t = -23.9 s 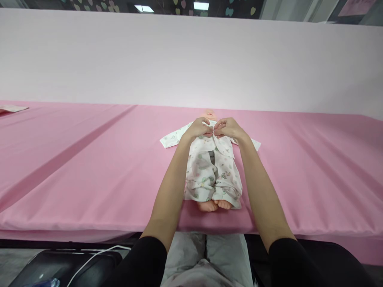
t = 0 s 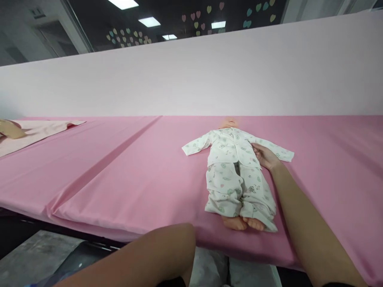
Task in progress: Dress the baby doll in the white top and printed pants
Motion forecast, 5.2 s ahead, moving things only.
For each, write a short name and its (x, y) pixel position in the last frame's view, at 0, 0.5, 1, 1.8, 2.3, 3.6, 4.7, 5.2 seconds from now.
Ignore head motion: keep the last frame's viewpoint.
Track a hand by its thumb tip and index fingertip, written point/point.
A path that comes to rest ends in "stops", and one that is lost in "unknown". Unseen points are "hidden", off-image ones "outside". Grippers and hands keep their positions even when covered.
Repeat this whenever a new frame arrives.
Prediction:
right hand: (252, 146)/(255, 147) (252, 148)/(255, 148) (251, 146)/(255, 148) (252, 145)/(255, 146) (252, 145)/(254, 146) (235, 131)/(230, 130) (235, 131)/(232, 127) (237, 133)/(235, 125)

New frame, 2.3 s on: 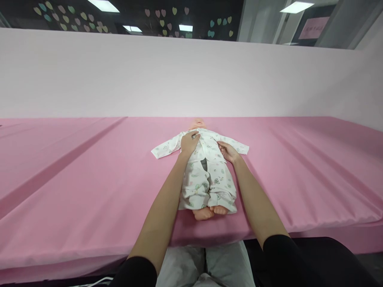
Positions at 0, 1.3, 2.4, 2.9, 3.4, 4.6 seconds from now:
right hand: (217, 143)/(219, 143) (203, 131)/(198, 130) (203, 131)/(200, 127) (204, 133)/(202, 125) (205, 138)/(201, 137) (204, 137)/(199, 135)

